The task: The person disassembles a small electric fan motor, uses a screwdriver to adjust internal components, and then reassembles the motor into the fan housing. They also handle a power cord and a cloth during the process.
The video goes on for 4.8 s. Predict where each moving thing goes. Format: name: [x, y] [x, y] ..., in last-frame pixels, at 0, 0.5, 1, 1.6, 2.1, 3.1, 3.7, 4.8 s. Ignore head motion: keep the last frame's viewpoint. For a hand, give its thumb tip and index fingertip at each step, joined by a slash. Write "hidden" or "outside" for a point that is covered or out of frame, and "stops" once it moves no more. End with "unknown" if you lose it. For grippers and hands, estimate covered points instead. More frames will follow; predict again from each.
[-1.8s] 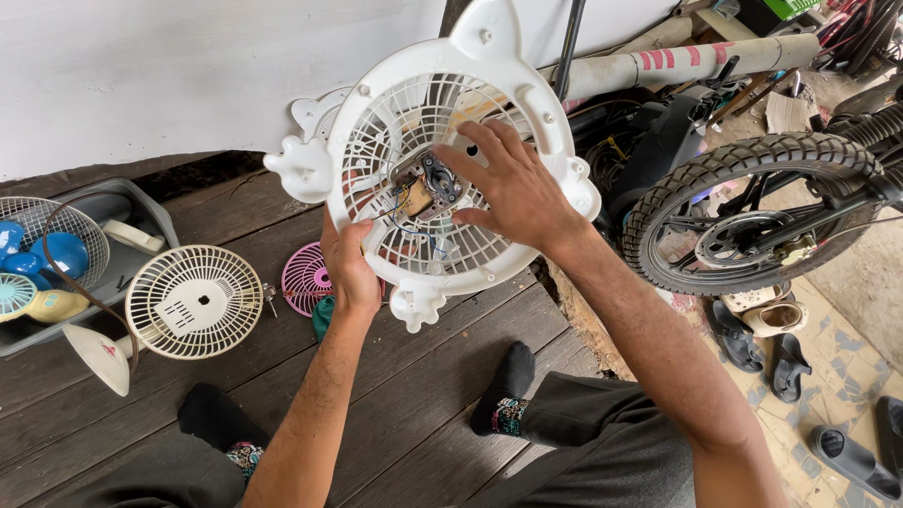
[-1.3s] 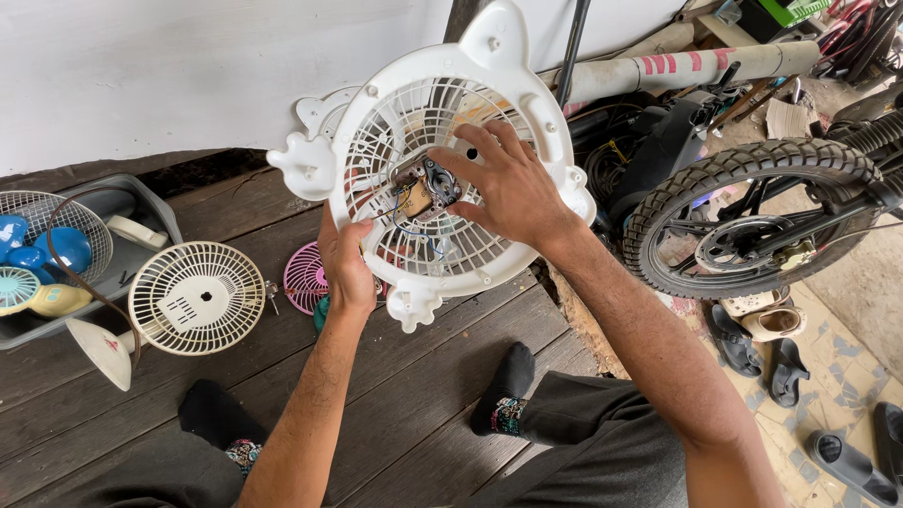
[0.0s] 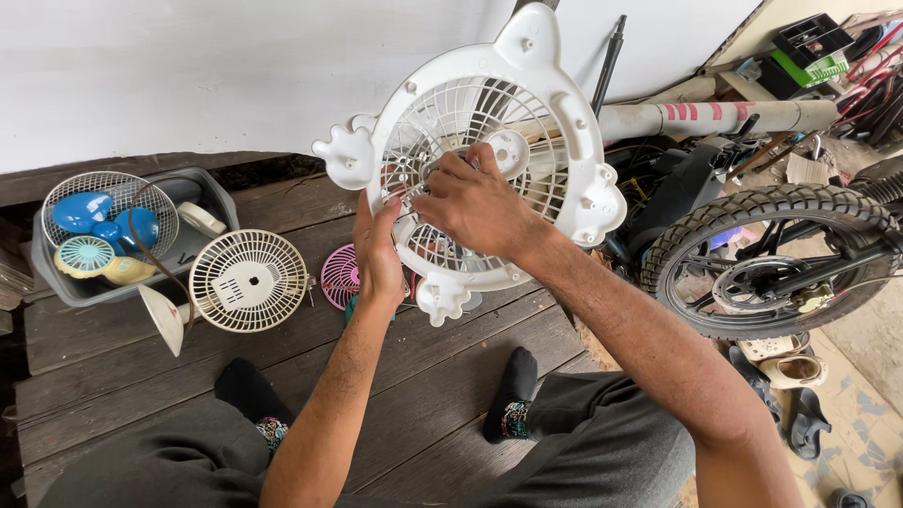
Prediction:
white fan housing with motor: [480, 169] [436, 149] [368, 137] [313, 168] [321, 198] [320, 209] [319, 210] [310, 201]
left hand: [393, 203]/[391, 174] [355, 184]/[348, 153] [284, 149]/[297, 145] [254, 175]/[266, 175] [273, 203]/[282, 201] [278, 216]/[283, 215] [277, 207]/[279, 211] [274, 261]/[269, 268]
right hand: [423, 218]/[419, 204] [450, 188]/[430, 132] [385, 182]/[363, 124] [331, 198]/[317, 163] [334, 223]/[324, 197] [329, 231]/[324, 211] [332, 235]/[326, 214] [321, 264]/[323, 263]

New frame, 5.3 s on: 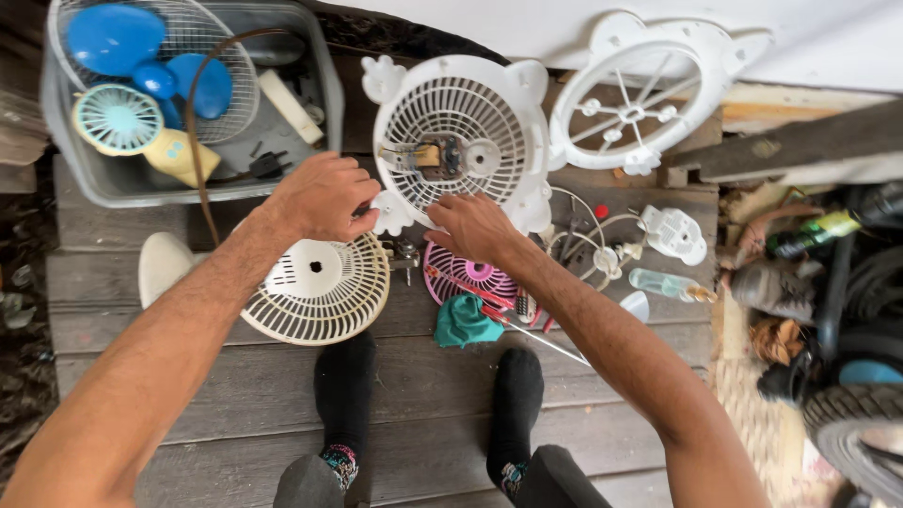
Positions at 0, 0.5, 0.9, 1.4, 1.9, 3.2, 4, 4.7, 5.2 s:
teal cloth: [466, 322] [466, 322] [466, 322] [466, 322] [465, 327] [778, 321] outside outside outside
left hand: [373, 214]/[363, 205] [470, 228]/[464, 216] [523, 260]/[523, 257] [487, 322]/[494, 296] [453, 313]/[460, 310] [801, 258]/[764, 242] outside outside outside
right hand: [428, 238]/[441, 222] [519, 212]/[528, 204] [564, 248]/[563, 245] [531, 256]/[524, 250] [528, 258]/[530, 253] [798, 261]/[789, 257] outside outside outside

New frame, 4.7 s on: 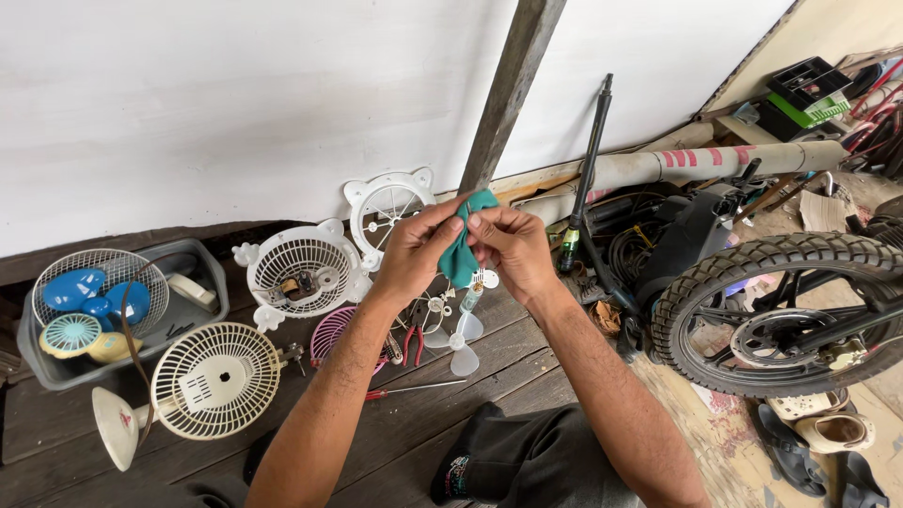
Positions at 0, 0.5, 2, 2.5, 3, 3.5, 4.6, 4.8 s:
teal cloth: [463, 240] [494, 253] [526, 258] [527, 260] [495, 231] [539, 245] [553, 251] [554, 253]
left hand: [458, 225]/[472, 199] [499, 216]/[502, 213] [513, 215]/[518, 217] [517, 230]/[521, 218] [481, 191]/[475, 189] [519, 231]/[530, 204] [531, 229]/[540, 215] [538, 241]/[549, 224]
right hand: [476, 222]/[474, 227] [513, 232]/[513, 209] [533, 227]/[541, 224] [538, 227]/[538, 219] [563, 217]/[566, 214] [543, 225]/[539, 237] [553, 219]/[552, 224] [554, 218]/[543, 245]

